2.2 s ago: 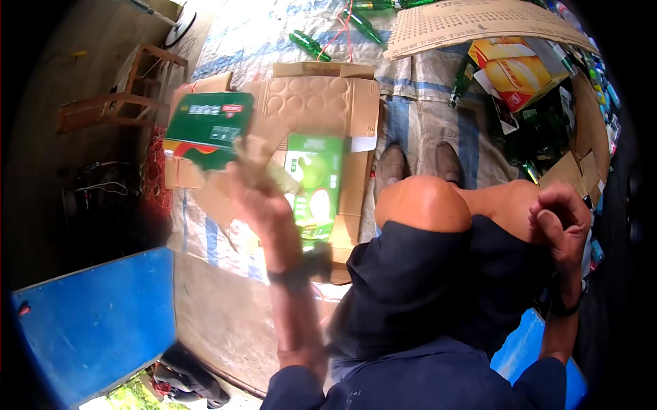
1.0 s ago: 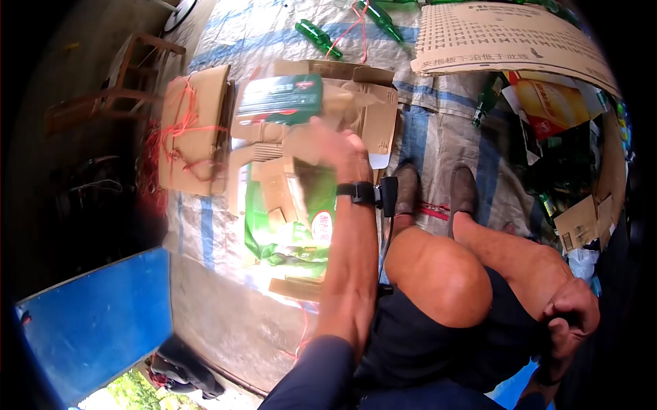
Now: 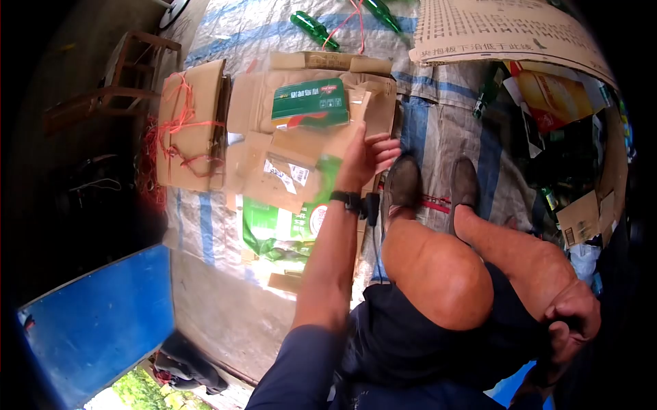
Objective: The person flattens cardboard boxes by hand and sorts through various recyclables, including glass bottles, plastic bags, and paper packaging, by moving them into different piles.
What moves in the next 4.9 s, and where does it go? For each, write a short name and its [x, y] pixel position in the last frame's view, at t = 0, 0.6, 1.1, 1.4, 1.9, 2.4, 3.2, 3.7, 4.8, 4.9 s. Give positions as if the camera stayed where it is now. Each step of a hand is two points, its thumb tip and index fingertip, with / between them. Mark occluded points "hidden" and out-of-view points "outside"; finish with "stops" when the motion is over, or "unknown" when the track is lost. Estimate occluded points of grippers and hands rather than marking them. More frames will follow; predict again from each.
flattened green and brown cardboard pieces: [301, 131] [314, 122] stops
flattened brown box with barcode: [582, 218] [582, 218] [582, 218] [582, 218] [582, 218] [582, 218] [586, 226] [585, 244] [573, 302] [574, 311]
left hand: [357, 120]/[385, 131] [318, 178]/[301, 160] [308, 179]/[293, 161] [314, 202]/[301, 190] [379, 295]/[353, 252] [476, 335]/[473, 291] [467, 313]/[474, 279] [470, 317]/[482, 288] [459, 328]/[475, 304] [460, 328]/[478, 305]
right hand: [552, 327]/[561, 305] [545, 322]/[557, 305] [556, 328]/[567, 323] [587, 309]/[587, 304] [561, 288]/[557, 284] [576, 257]/[572, 255] [590, 236]/[588, 230] [581, 254]/[578, 250] [549, 313]/[547, 303] [550, 320]/[549, 308]

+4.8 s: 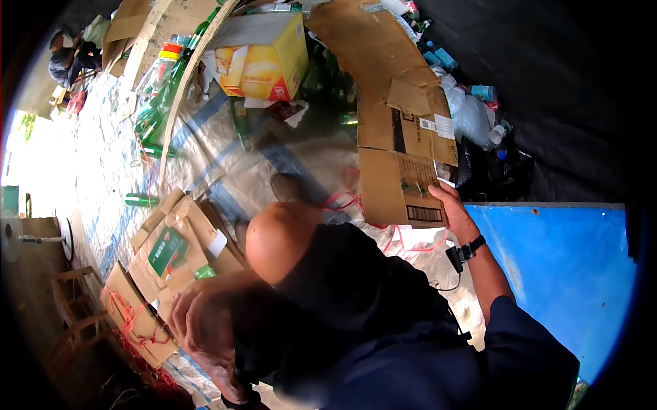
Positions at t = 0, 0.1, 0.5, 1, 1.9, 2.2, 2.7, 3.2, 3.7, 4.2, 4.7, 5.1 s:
flattened brown box with barcode: [404, 160] [407, 164] [415, 182] [416, 200] [417, 203] [415, 200] [435, 251] stops
long worn brown cardboard sheet: [375, 49] [375, 49] [375, 49] [375, 49] [375, 49] [375, 49] [375, 49] [371, 40] [386, 50] [398, 145] [394, 191] [391, 190]
left hand: [227, 310]/[204, 294] [226, 310]/[205, 293] [231, 309]/[208, 294] [239, 306]/[222, 291] [235, 304]/[223, 291] [236, 302]/[223, 288] [236, 294]/[221, 281] stops
right hand: [431, 183]/[422, 180] [435, 186]/[425, 180] [445, 202]/[429, 190] [458, 187]/[439, 178] [455, 222]/[450, 222] [453, 216]/[458, 212] [404, 110]/[397, 121] [389, 86]/[386, 89] [437, 105]/[435, 106] [454, 206]/[445, 204] [442, 228]/[438, 227] [443, 236]/[450, 241]

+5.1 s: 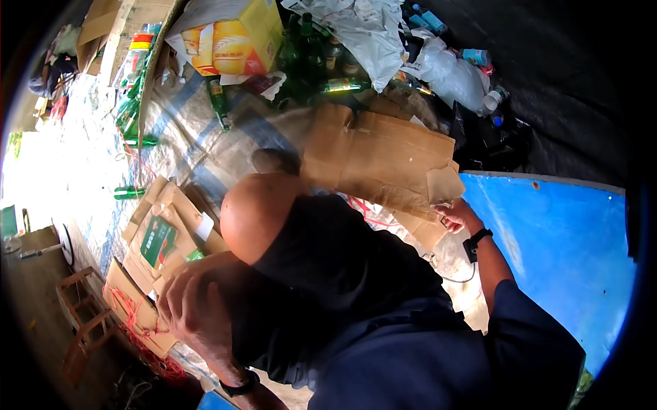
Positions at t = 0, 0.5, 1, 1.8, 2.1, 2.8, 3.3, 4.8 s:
grey plastic mailer bag with red logo: [361, 26] [361, 26] [361, 26] [361, 26] outside outside [278, 39] [116, 267]
left hand: [209, 285]/[197, 275] [206, 285]/[197, 275] [207, 280]/[198, 269] [205, 284]/[193, 275] [202, 287]/[188, 276] [201, 288]/[188, 280] [217, 283]/[197, 270] [125, 357]/[119, 351]
right hand: [436, 207]/[444, 211] [443, 187]/[458, 189] [461, 164]/[468, 172] [378, 118]/[394, 115] [366, 75]/[382, 65] [371, 51]/[376, 52] [303, 66]/[317, 64] [193, 273]/[188, 261]

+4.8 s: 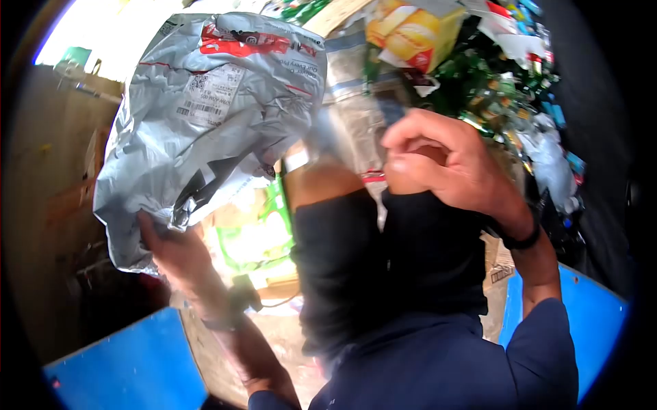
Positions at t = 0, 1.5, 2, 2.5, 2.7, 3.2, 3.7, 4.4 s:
grey plastic mailer bag with red logo: [210, 128] [245, 208] [248, 207] [236, 192] stops
left hand: [154, 214]/[147, 206] [238, 266]/[239, 268] [238, 270]/[241, 276] [261, 229]/[251, 220] [267, 227]/[259, 219] [269, 231]/[263, 222] [245, 191]/[243, 176] [306, 153]/[287, 143]
right hand: [401, 158]/[399, 147] [414, 152]/[414, 146] [411, 151]/[407, 146] [405, 160]/[410, 153] [425, 153]/[428, 145] [504, 127]/[505, 126] [514, 108]/[513, 107] [512, 80]/[504, 64]

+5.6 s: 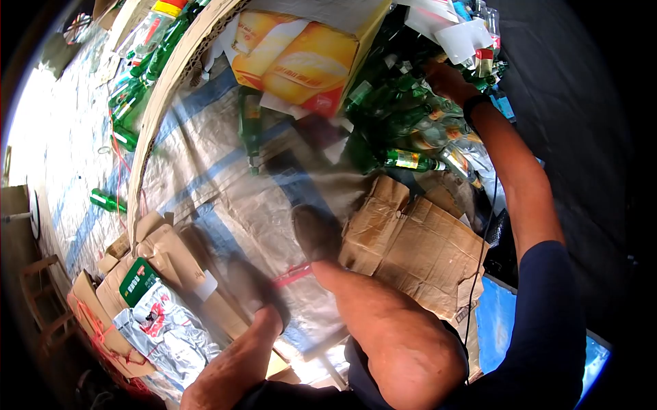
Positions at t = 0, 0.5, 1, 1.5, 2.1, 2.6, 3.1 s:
small green and white carton: hidden hidden hidden [439, 71] [504, 97] outside outside

